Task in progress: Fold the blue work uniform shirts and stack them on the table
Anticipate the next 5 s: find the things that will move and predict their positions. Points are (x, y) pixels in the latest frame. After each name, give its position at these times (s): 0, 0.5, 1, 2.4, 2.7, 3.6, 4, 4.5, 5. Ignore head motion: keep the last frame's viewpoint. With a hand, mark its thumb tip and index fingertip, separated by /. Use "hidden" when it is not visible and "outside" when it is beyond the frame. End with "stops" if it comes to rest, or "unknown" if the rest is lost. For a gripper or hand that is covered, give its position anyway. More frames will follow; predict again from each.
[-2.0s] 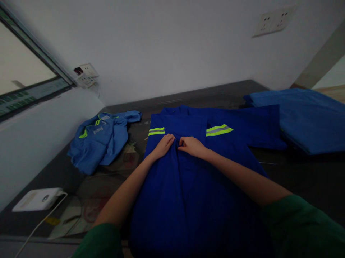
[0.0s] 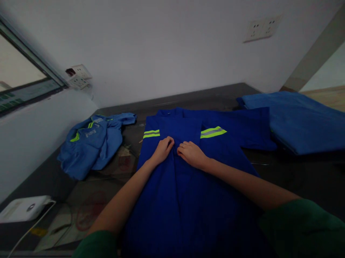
left hand: (174, 142)/(174, 145) (176, 143)/(177, 142) (168, 144)/(170, 143) (174, 153)/(176, 145) (175, 152)/(177, 142) (173, 150)/(176, 142) (170, 149)/(173, 144) (168, 145)/(170, 143) (170, 146)/(173, 141)
right hand: (179, 153)/(179, 154) (177, 156)/(174, 155) (184, 156)/(179, 155) (217, 156)/(211, 154) (194, 158)/(189, 152) (183, 155)/(180, 155) (181, 158)/(175, 156) (179, 158)/(175, 156) (183, 161)/(175, 158)

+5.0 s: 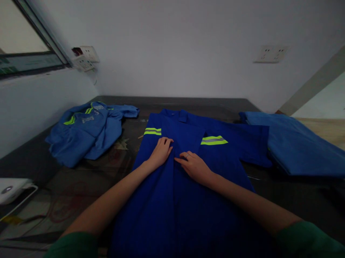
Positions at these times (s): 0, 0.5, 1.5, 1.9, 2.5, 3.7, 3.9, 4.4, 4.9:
dark blue work shirt with neon stripes: (189, 169) (189, 168) (190, 170) (188, 168) (187, 168) (202, 173) (196, 172) (183, 168) (183, 166)
left hand: (171, 147)/(174, 142) (176, 149)/(179, 140) (167, 139)/(170, 131) (174, 142)/(176, 133) (174, 138)/(172, 129) (220, 144)/(220, 132) (214, 159)/(218, 153) (194, 236)/(213, 222) (196, 231)/(193, 230)
right hand: (183, 164)/(174, 160) (191, 164)/(184, 162) (197, 130)/(195, 126) (190, 142)/(191, 134) (200, 140)/(197, 134) outside (297, 212)/(284, 209) (239, 134)/(243, 130) (240, 133)/(235, 129)

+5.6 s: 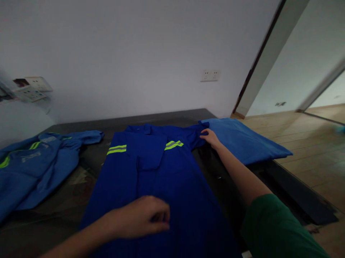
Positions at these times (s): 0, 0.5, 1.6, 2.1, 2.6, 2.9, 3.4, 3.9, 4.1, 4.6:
dark blue work shirt with neon stripes: (155, 182) (157, 179) (156, 184) (137, 189) (123, 203) (137, 192) (135, 196) (131, 203) (130, 207) (129, 219)
left hand: (168, 224)/(168, 222) (175, 141)/(173, 138) (166, 128)/(165, 123) (126, 126)/(125, 123) unknown

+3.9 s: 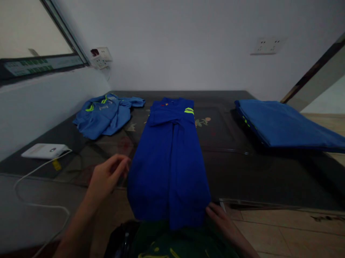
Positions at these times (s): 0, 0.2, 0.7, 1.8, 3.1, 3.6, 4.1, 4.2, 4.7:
left hand: (128, 161)/(130, 162) (130, 202)/(128, 196) (131, 203)/(134, 196) (167, 170)/(170, 166) (161, 127)/(166, 120) (167, 128)/(176, 120) (207, 164)/(216, 156) (206, 166)/(216, 159) (190, 134)/(197, 133)

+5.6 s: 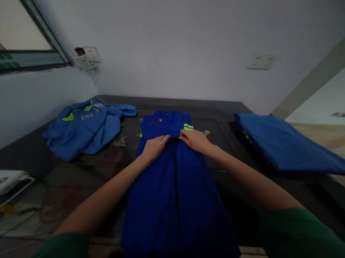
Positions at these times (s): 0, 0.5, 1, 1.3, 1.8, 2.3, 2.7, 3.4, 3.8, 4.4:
left hand: (163, 143)/(168, 137) (167, 151)/(173, 140) (170, 151)/(173, 150) (171, 149)/(172, 148) (184, 173)/(177, 176) (186, 170)/(177, 177) (191, 173)/(187, 176) (195, 216)/(188, 226) (170, 153)/(174, 147) (169, 158)/(173, 157)
right hand: (180, 138)/(181, 139) (178, 140)/(180, 141) (178, 140)/(181, 143) (183, 146)/(179, 147) (182, 145)/(175, 148) (181, 144)/(177, 145) (182, 146)/(178, 150) (179, 146)/(176, 149) (180, 145)/(176, 147) (173, 148)/(170, 148)

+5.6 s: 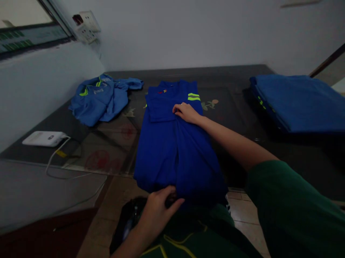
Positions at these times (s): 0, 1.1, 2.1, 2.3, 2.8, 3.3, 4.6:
dark blue work shirt with neon stripes: (176, 132) (175, 138) (175, 141) (175, 141) (174, 142) (174, 143) (176, 143)
left hand: (184, 198)/(181, 197) (173, 207)/(168, 208) (183, 208)/(184, 207) (183, 212)/(184, 219) (170, 193)/(169, 199) (145, 153)/(138, 160) (180, 163)/(175, 170)
right hand: (176, 113)/(173, 113) (179, 108)/(175, 108) (176, 111)/(173, 112) (176, 112)/(173, 113) (211, 123)/(211, 119) (202, 140)/(207, 142) (180, 112)/(178, 111)

